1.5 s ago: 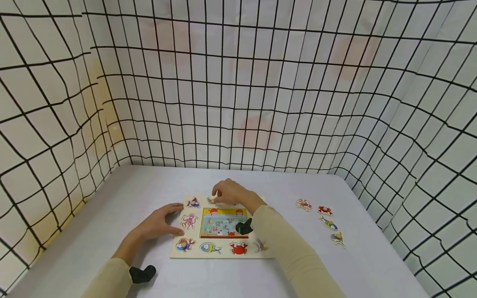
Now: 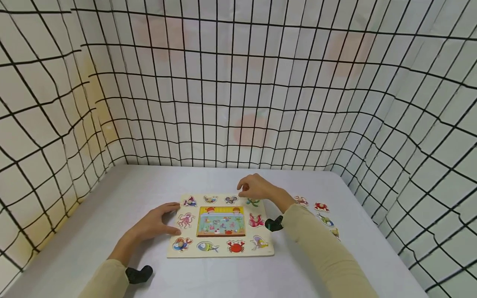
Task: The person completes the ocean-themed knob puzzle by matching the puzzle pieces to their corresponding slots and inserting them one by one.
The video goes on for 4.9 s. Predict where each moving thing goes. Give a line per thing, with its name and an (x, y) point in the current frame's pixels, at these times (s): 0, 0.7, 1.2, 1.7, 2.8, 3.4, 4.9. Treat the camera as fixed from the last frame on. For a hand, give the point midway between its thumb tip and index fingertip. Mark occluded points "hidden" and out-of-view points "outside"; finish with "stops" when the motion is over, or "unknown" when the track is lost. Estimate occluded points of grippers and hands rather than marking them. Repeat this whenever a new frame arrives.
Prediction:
yellow and purple shellfish puzzle piece: (335, 232) (335, 232) (335, 232) (335, 232) (335, 232) hidden (302, 220)
right hand: (242, 192) (262, 194) (271, 196) (286, 204) (323, 226) unknown

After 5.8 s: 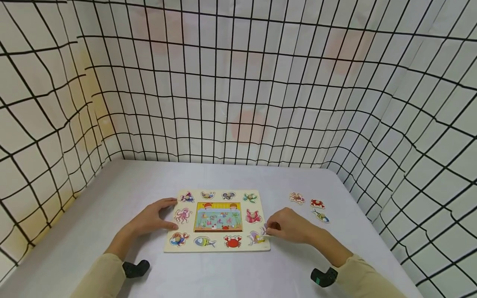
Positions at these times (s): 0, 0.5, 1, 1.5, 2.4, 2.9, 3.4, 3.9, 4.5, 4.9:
yellow and purple shellfish puzzle piece: (265, 232) (255, 236) stops
right hand: (269, 231) (260, 237) (257, 238) (258, 238) (281, 222) (308, 212) (324, 212) (324, 214) (322, 215) (319, 214)

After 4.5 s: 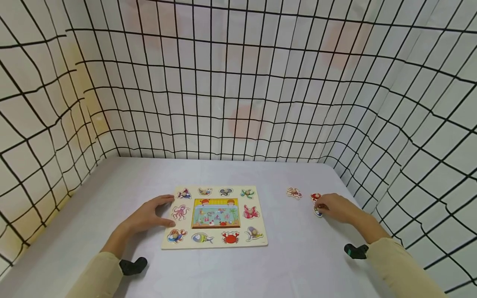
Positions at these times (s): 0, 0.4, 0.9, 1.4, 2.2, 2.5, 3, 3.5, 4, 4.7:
blue and yellow fish puzzle piece: (317, 211) (314, 208) (297, 205) (283, 201) (252, 206) (244, 208) (241, 209) (236, 210) (228, 212) (215, 218)
right hand: (320, 210) (316, 209) (301, 207) (286, 204) (257, 208) (250, 211) (246, 211) (242, 212) (234, 214) (222, 220)

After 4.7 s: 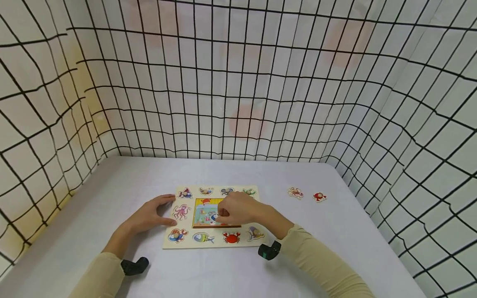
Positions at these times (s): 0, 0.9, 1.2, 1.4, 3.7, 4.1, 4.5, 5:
blue and yellow fish puzzle piece: (216, 218) (201, 237) stops
right hand: (223, 220) (206, 238) (205, 238) (205, 239) (274, 187) (283, 185) unknown

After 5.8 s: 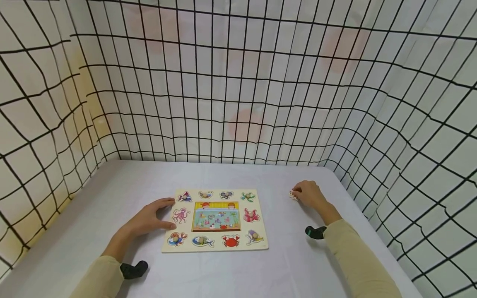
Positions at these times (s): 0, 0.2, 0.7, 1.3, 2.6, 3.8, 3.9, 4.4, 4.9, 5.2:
pink octopus puzzle piece: (294, 195) (293, 193) (285, 193) (273, 191) (236, 194) (199, 205) (198, 206) (187, 212) (180, 216) (179, 216)
right hand: (295, 191) (294, 190) (284, 190) (273, 189) (236, 193) (199, 204) (198, 204) (189, 209) (180, 215) (179, 216)

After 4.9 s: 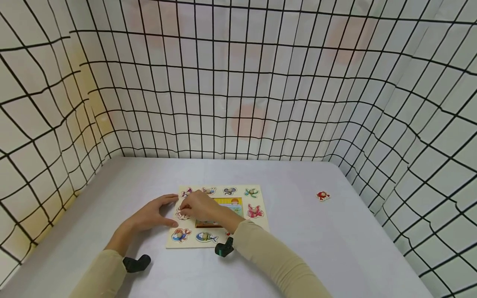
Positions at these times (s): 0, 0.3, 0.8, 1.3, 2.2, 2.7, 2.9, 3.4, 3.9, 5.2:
right hand: (183, 211) (182, 212) (186, 212) (197, 208) (220, 200) (234, 196) (244, 193) (274, 186) (297, 184) (324, 194)

